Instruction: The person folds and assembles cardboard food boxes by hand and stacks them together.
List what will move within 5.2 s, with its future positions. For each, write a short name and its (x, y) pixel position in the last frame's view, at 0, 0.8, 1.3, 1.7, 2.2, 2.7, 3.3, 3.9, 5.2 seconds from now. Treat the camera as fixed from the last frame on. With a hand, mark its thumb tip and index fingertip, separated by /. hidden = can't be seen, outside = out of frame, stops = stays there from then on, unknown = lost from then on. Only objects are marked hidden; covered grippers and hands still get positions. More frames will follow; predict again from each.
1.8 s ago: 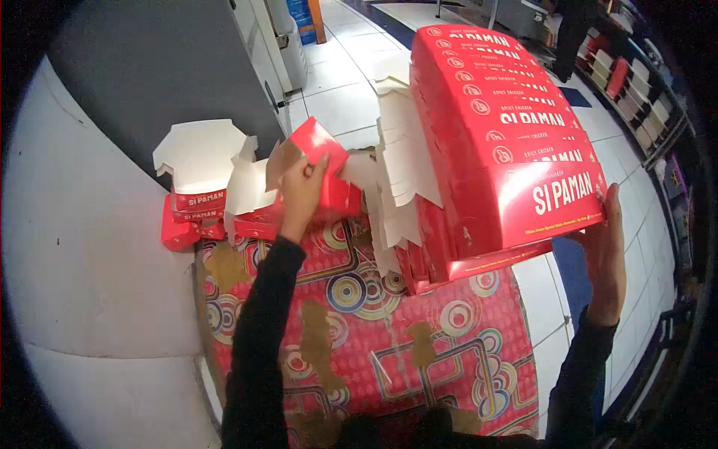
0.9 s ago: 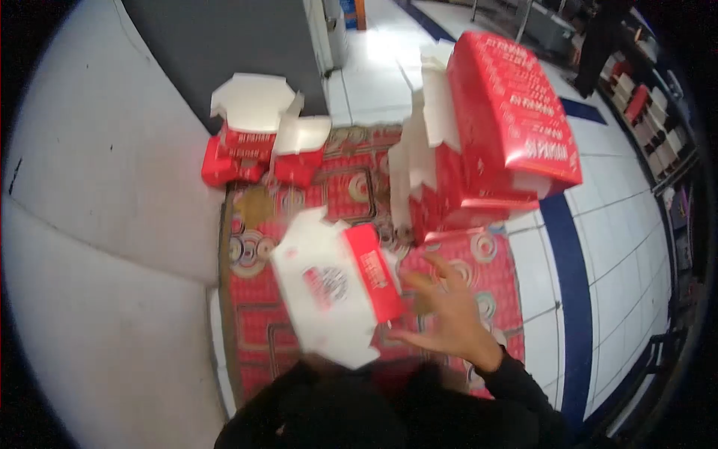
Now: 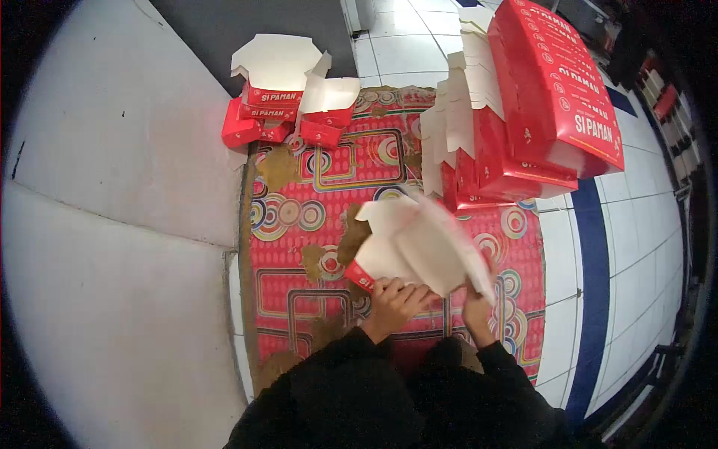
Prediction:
red and white food box: (377, 254) (379, 278) (399, 278) (396, 289) (402, 295) (405, 290) (404, 291) (411, 281) hidden
red and white food box: (438, 247) (461, 283) (443, 313) (441, 295) (441, 297) (445, 293) (445, 295) (440, 300) (410, 295)
left hand: (430, 295)/(423, 291) (350, 286)/(338, 272) (378, 289)/(371, 273) (377, 289)/(371, 276) (386, 289)/(386, 278) (386, 286)/(385, 278) (388, 284)/(387, 273) (389, 285)/(386, 274) (373, 279)/(374, 272)
right hand: (468, 275)/(484, 255) (495, 285)/(494, 271) (488, 293)/(479, 281) (488, 289)/(486, 277) (488, 289)/(488, 277) (493, 287)/(491, 278) (493, 286)/(490, 278) (487, 288)/(484, 281) (453, 288)/(452, 287)

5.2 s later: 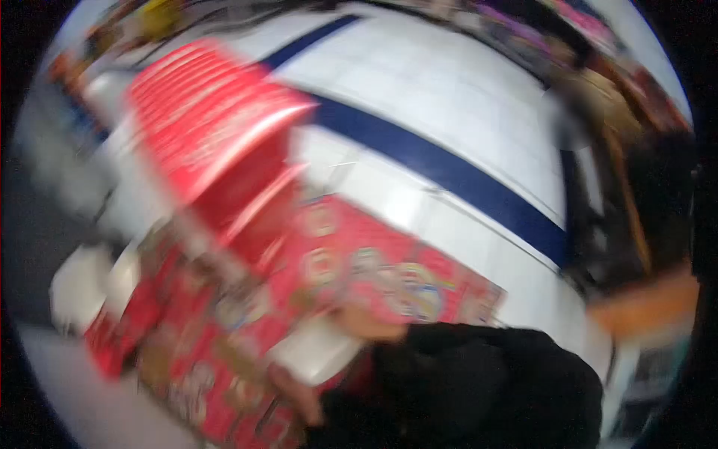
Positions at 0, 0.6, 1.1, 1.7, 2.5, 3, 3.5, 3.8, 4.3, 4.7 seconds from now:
red and white food box: (316, 349) (316, 342) (320, 330) stops
red and white food box: (109, 350) (109, 350) (108, 351) hidden hidden hidden hidden hidden (362, 298) (579, 143)
left hand: (281, 369)/(277, 363) (251, 386)/(251, 380) (101, 360)/(106, 345) (251, 295)/(260, 284) (425, 267)/(418, 260) (423, 272)/(416, 262) (395, 288)/(389, 275) (384, 298)/(378, 283) (364, 309)/(356, 292) (307, 342)/(294, 328)
right hand: (331, 317)/(332, 315) (340, 315)/(340, 306) (361, 293)/(360, 292) (434, 289)/(434, 278) (637, 226)/(655, 228) (629, 234)/(641, 228) (390, 324)/(386, 303) (377, 313)/(374, 291) (436, 261)/(438, 234) (608, 172)/(597, 158)

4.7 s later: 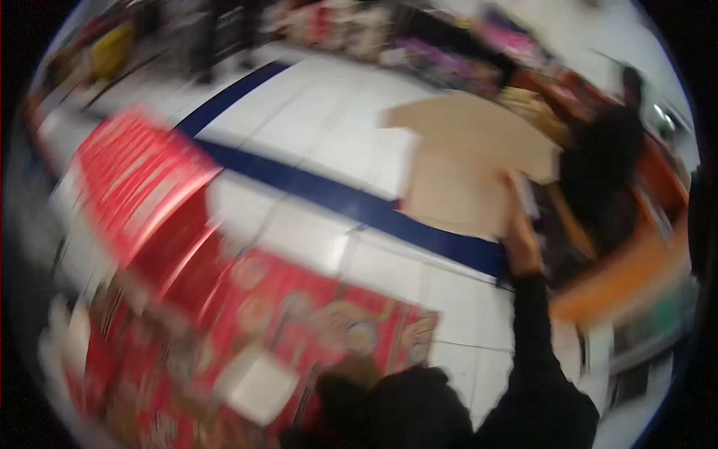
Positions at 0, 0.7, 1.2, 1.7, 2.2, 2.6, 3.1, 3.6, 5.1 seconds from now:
red and white food box: (466, 166) (258, 373) (258, 381) (258, 383) (258, 383) (258, 381) (249, 382) (249, 382) hidden
red and white food box: (84, 342) (84, 342) (84, 342) (84, 342) (84, 342) (73, 343) hidden (286, 363) (244, 392)
left hand: (244, 387)/(231, 376) (233, 399)/(226, 395) (235, 402)/(227, 394) (231, 402)/(226, 396) (175, 429)/(165, 428) (93, 346)/(89, 352) (127, 440)/(116, 438) (291, 428)/(273, 418) (231, 418)/(229, 408)
right hand: (505, 184)/(494, 173) (261, 340)/(264, 334) (260, 347)/(261, 340) (264, 356)/(262, 346) (269, 352)/(267, 344) (280, 353)/(277, 349) (262, 349)/(257, 345) (304, 317)/(295, 306) (259, 350)/(264, 344)

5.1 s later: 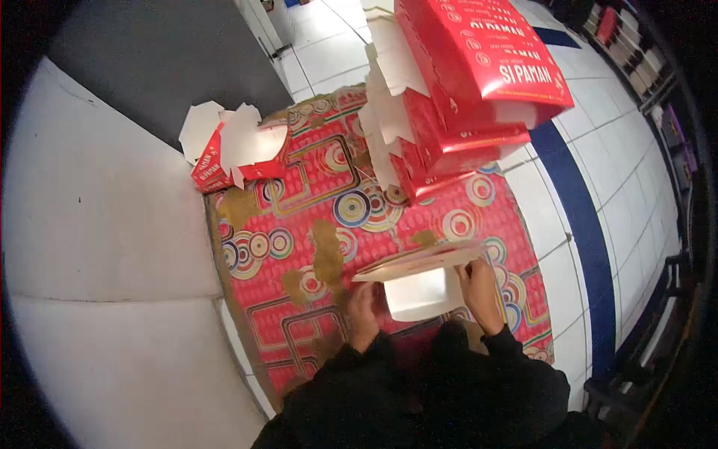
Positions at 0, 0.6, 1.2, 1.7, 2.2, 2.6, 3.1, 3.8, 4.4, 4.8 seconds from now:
red and white food box: (422, 286) (437, 279) (437, 279) (437, 279) hidden hidden hidden hidden hidden hidden
red and white food box: (256, 149) (261, 142) (339, 235) (466, 309) (423, 277) (425, 277) (426, 286) (417, 284) (370, 248) (339, 237)
left hand: (366, 290)/(371, 281) (266, 164)/(263, 159) (380, 253)/(370, 225) (433, 324)/(430, 300) (385, 290)/(382, 281) (386, 288)/(381, 272) (387, 290)/(378, 277) (388, 287)/(384, 278) (390, 269)/(379, 247) (433, 262)/(423, 239)
right hand: (458, 263)/(464, 261) (482, 277)/(484, 271) (518, 265)/(515, 255) (502, 290)/(497, 282) (463, 261)/(464, 253) (469, 262)/(467, 249) (468, 264)/(467, 257) (462, 266)/(463, 261) (541, 297)/(547, 292) unknown

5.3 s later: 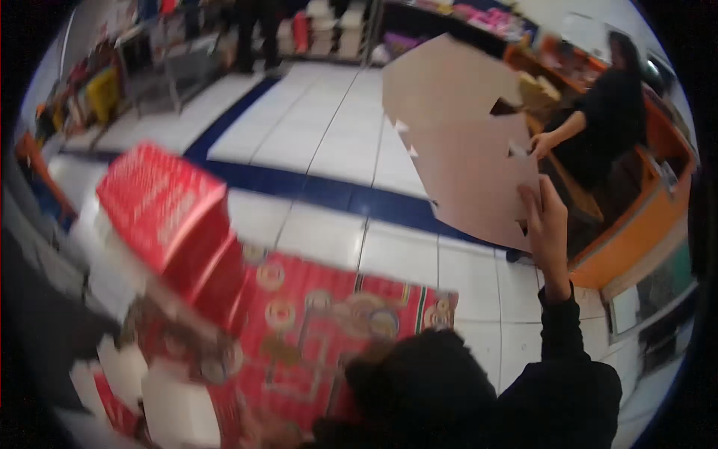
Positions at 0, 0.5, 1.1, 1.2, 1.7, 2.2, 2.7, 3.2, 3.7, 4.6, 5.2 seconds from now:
flat red and white box blank: (462, 144) (316, 336) (308, 330) (310, 332) (305, 327) (304, 328) (306, 328) (302, 322) (300, 324) (294, 333) (298, 324)
left hand: (277, 370)/(264, 360) (301, 360)/(302, 357) (317, 379)/(297, 383) (324, 388)/(303, 392) (320, 382)/(300, 387) (326, 379)/(313, 382) (282, 350)/(265, 358) (290, 340)/(283, 338) (280, 339)/(271, 339) (295, 366)/(271, 361) (295, 364)/(292, 359)
right hand: (521, 190)/(522, 186) (359, 326)/(357, 315) (357, 350)/(364, 325) (363, 355)/(370, 332) (360, 345)/(365, 333) (354, 351)/(359, 342) (331, 302)/(345, 301) (322, 299)/(330, 289) (293, 302)/(272, 279) (342, 366)/(311, 347) (336, 349)/(330, 349)

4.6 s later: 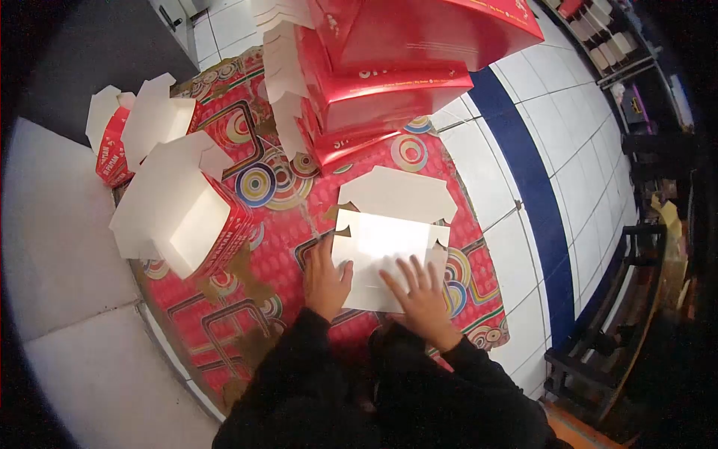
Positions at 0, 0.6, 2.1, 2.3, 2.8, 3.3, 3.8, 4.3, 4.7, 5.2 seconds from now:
flat red and white box blank: (393, 238) (397, 225) (393, 248) (392, 241) (393, 236) (391, 239) (360, 245) (351, 239) (356, 244) (374, 248)
left hand: (349, 264)/(332, 236) (347, 256)/(348, 247) (346, 275)/(327, 258) (350, 283)/(344, 264) (339, 295)/(343, 263) (346, 288)/(350, 263) (402, 270)/(396, 268) (396, 271)/(397, 262) (397, 278)/(398, 268) (383, 280)/(380, 258)
right hand: (392, 310)/(392, 268) (400, 284)/(394, 277) (422, 294)/(437, 281) (421, 289)/(433, 272) (415, 300)/(426, 271) (415, 297)/(425, 271) (416, 295)/(418, 285) (413, 304)/(414, 293) (409, 294)/(411, 287) (416, 277)/(431, 260)

